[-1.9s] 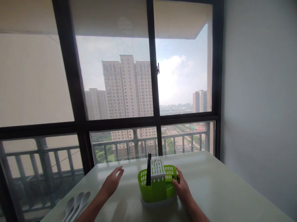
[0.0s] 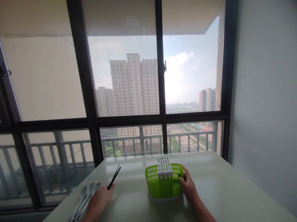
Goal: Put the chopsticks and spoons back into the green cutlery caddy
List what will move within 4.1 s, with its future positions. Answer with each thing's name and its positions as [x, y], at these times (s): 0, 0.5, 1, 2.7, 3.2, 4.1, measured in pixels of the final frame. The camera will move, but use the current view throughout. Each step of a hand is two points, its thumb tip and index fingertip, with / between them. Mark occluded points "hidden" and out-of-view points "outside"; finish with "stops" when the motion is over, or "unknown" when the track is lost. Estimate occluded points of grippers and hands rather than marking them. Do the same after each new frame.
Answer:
green cutlery caddy: [165, 181] [165, 181] [165, 181] hidden [111, 157] [111, 157]
pair of black chopsticks: [110, 184] [102, 193] [105, 186] stops
pair of black chopsticks: [110, 184] [103, 193] [105, 186] stops
pair of black chopsticks: [111, 184] [104, 193] [105, 186] stops
left hand: [114, 185]/[111, 193] [101, 196]/[100, 193] [112, 194]/[113, 186] unknown
right hand: [180, 177]/[182, 166] [180, 177]/[182, 167] [180, 177]/[182, 167] [179, 175]/[181, 169] [168, 209]/[164, 185] [164, 206]/[161, 189]

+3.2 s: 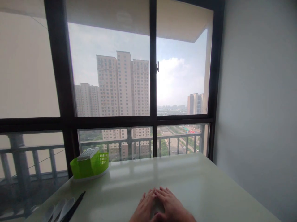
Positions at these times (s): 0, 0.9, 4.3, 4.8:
left hand: [160, 217]/[161, 194] [162, 221]/[163, 197] [72, 212]/[63, 216] unknown
right hand: [156, 220]/[152, 193] [152, 217]/[149, 198] [166, 191]/[162, 184] [168, 191]/[162, 184]

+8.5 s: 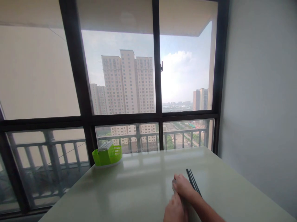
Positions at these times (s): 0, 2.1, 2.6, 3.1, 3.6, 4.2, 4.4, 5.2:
green cutlery caddy: [107, 155] hidden [159, 155] [170, 154] stops
pair of black chopsticks: [194, 184] [194, 184] [194, 184] [194, 184] [194, 184] [188, 176] [190, 175] [162, 170]
white spoon: [177, 192] [184, 192] stops

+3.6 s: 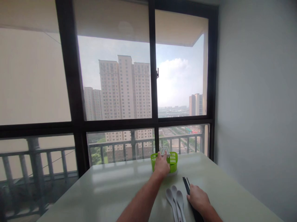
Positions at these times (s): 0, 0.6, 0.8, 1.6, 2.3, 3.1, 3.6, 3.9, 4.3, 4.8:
pair of black chopsticks: [191, 196] [185, 186] [187, 185] [157, 180] [158, 182] [156, 183] [157, 148] [158, 153] stops
left hand: [168, 165]/[166, 152] [154, 187]/[154, 190] [156, 187]/[156, 190] [162, 195]/[159, 199] [160, 196]/[160, 199] [161, 196]/[161, 195] [151, 187]/[151, 183] [152, 188]/[153, 184] [153, 188]/[154, 185] [153, 189]/[155, 187]
right hand: [191, 195]/[191, 192] [194, 191]/[189, 192] [194, 192]/[192, 192] [158, 177]/[159, 180] [158, 173]/[160, 174] [157, 163]/[158, 165] [162, 134]/[162, 135] [159, 143]/[160, 145] unknown

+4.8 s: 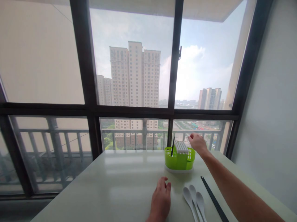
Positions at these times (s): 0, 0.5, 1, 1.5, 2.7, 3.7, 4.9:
pair of black chopsticks: [213, 199] [213, 199] [219, 203] [190, 178] [178, 141] [173, 147] [173, 147]
pair of black chopsticks: [215, 199] [215, 199] [215, 199] [215, 199] [215, 199] hidden [183, 179]
left hand: [168, 183]/[169, 181] [168, 181]/[169, 182] [168, 181]/[169, 184] [176, 187]/[177, 182] [166, 180]/[166, 177] [167, 181]/[169, 182] [178, 189]/[178, 183]
right hand: [189, 138]/[190, 141] [210, 193]/[210, 194] [209, 186]/[205, 186] [184, 170]/[185, 174] [183, 126]/[183, 128] [180, 134]/[179, 134] [181, 172]/[185, 176]

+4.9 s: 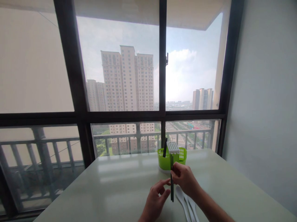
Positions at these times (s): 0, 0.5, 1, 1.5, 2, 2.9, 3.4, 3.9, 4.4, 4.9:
pair of black chopsticks: [172, 178] [170, 183] [168, 142] [162, 148] [165, 147] stops
white spoon: [193, 206] [193, 206] [193, 206] [193, 206] [193, 206] [196, 199] [171, 146] [165, 154] stops
white spoon: [187, 202] [187, 202] [187, 202] [187, 202] [187, 202] [187, 202] [187, 202] [187, 202] [187, 202] [192, 183]
left hand: [170, 189]/[171, 182] [170, 193]/[172, 196] [161, 181]/[162, 180] [161, 182]/[163, 185] [160, 182]/[163, 186] [161, 185]/[163, 188] [160, 183]/[160, 191] [161, 183]/[161, 193] stops
right hand: [172, 172]/[176, 175] [171, 165]/[171, 168] [173, 129]/[173, 131] [162, 138]/[162, 140] [170, 135]/[168, 135] [193, 183]/[193, 185] [175, 144]/[173, 145] [168, 153]/[166, 155] [183, 176]/[180, 174] [192, 169]/[189, 169]

